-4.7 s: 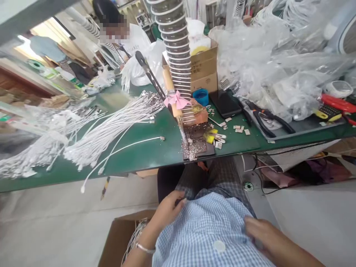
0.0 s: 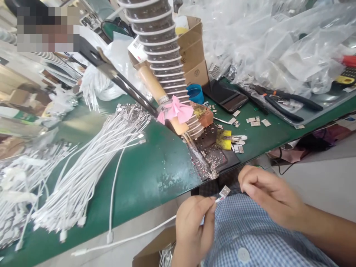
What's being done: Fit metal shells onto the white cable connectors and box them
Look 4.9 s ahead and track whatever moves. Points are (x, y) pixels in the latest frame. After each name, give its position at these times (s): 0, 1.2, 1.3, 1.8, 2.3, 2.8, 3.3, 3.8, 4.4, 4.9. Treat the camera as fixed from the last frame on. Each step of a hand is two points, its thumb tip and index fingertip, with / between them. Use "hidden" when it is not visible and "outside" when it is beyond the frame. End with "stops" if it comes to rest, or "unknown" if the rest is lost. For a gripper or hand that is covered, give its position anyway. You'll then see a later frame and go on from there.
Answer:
white cable with metal connector: (159, 226) (155, 212) (155, 211) (155, 210) (155, 210) (156, 209) (156, 211) (155, 215) (153, 224) (154, 236)
left hand: (209, 207)/(216, 204) (202, 187)/(209, 182) (202, 187)/(209, 182) (202, 188)/(208, 183) (201, 188)/(208, 184) (201, 188)/(208, 183) (204, 192)/(210, 187) (206, 194)/(212, 189) (208, 199)/(215, 194) (211, 210)/(218, 205)
right hand: (247, 187)/(245, 197) (226, 175)/(224, 183) (226, 175)/(224, 183) (226, 178)/(223, 186) (225, 175)/(222, 183) (226, 177)/(223, 184) (226, 180)/(223, 187) (231, 183)/(230, 188) (237, 189)/(235, 195) (242, 202)/(240, 208)

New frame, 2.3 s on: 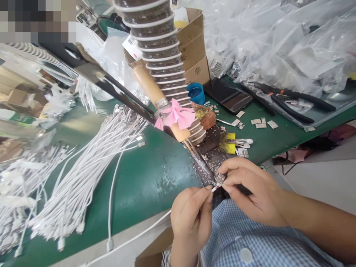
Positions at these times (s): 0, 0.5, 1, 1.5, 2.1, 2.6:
white cable with metal connector: (156, 224) (156, 223) (157, 224) (156, 229) (154, 238) (155, 251)
left hand: (205, 196)/(212, 192) (205, 196)/(212, 192) (207, 200)/(214, 196) (210, 202)/(216, 197) (212, 207)/(220, 203) (216, 219)/(224, 215)
right hand: (231, 184)/(229, 194) (232, 186)/(229, 195) (232, 189)/(230, 197) (238, 192)/(237, 198) (244, 199)/(243, 206) (250, 212)/(248, 220)

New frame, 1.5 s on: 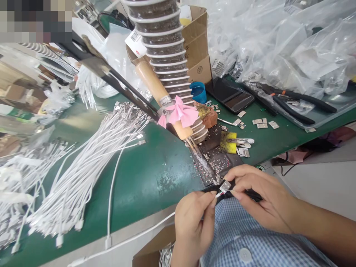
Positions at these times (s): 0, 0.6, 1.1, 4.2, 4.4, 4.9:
white cable with metal connector: (156, 226) (154, 235) (154, 249) (209, 217) (210, 216) (211, 214)
red-handled scissors: outside outside outside hidden (235, 232) (239, 225)
left hand: (210, 201)/(217, 196) (212, 206)/(220, 202) (216, 218)/(224, 214) (218, 202)/(222, 202) stops
right hand: (238, 191)/(238, 197) (245, 198)/(243, 204) (250, 211)/(249, 219) unknown

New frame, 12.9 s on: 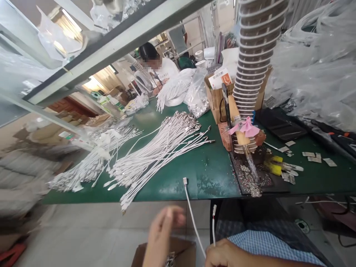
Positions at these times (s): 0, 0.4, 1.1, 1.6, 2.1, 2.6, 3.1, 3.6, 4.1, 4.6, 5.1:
white cable with metal connector: (214, 231) (231, 234) (242, 252) (242, 239) (251, 228) (252, 230) (261, 254) (264, 255) (268, 248) (268, 247) (263, 253)
white cable with metal connector: (196, 230) (215, 229) (234, 242) (234, 229) (235, 220) (235, 221) (257, 240) (260, 241) (260, 238) (258, 237) (254, 237)
left hand: (174, 205)/(183, 208) (229, 236)/(240, 245) (254, 249)/(261, 265) (255, 234)/(257, 248) (260, 224)/(257, 234) (259, 225)/(257, 237) (269, 259)/outside (265, 261)/outside (268, 253)/(274, 263) (269, 247)/(272, 261) (273, 259)/(274, 266)
right hand: outside outside (262, 240)/(257, 238) (268, 232)/(264, 232) (286, 214)/(275, 219) (286, 222)/(275, 220) (318, 222)/(299, 207) (301, 219)/(295, 217) (292, 222)/(286, 218) (291, 220)/(285, 217) (292, 222)/(289, 219)

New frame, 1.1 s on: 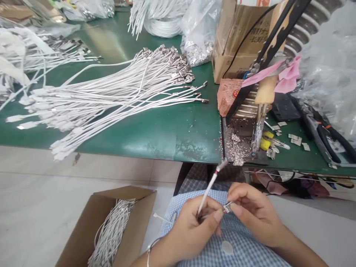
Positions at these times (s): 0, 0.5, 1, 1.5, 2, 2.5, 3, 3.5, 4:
white cable with metal connector: (209, 215) (213, 204) (225, 195) (225, 197) (223, 213) (225, 214) (231, 210) (232, 209) (225, 213)
white cable with metal connector: (201, 205) (205, 194) (210, 187) (209, 188) (227, 205) (229, 206) (230, 203) (229, 202) (224, 202)
left hand: (223, 213)/(222, 223) (228, 201)/(224, 210) (237, 192)/(228, 199) (235, 194)/(226, 202) (229, 217)/(232, 226) (224, 219)/(230, 226) (230, 213)/(234, 221) (234, 209)/(233, 220) (233, 218)/(232, 222)
right hand: (233, 205)/(228, 204) (241, 199)/(236, 199) (263, 185)/(251, 188) (262, 192)/(251, 189) (298, 195)/(281, 181) (279, 190)/(276, 189) (270, 192)/(267, 189) (269, 191)/(265, 188) (268, 192)/(268, 190)

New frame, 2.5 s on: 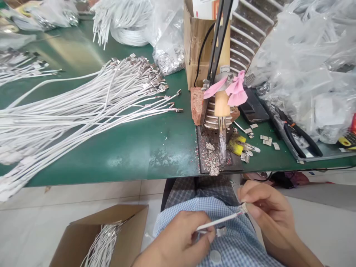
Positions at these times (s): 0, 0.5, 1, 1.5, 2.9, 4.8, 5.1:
white cable with metal connector: (207, 232) (212, 227) (212, 227) (207, 232) (179, 219) hidden hidden
white cable with metal connector: (207, 225) (208, 223) (207, 222) (203, 222) (196, 209) hidden hidden
yellow pad with metal clip: (240, 145) (240, 145) (240, 145) (240, 145) (240, 145) (247, 166) (244, 163)
left hand: (206, 238)/(212, 245) (211, 231)/(214, 241) (214, 227)/(213, 240) (214, 236)/(214, 241) (196, 211)/(204, 213) unknown
right hand: (251, 204)/(247, 203) (243, 207)/(239, 205) (242, 205)/(238, 204) (242, 206)/(241, 205) (259, 161)/(257, 160) (265, 184)/(268, 174) (260, 174)/(265, 166)

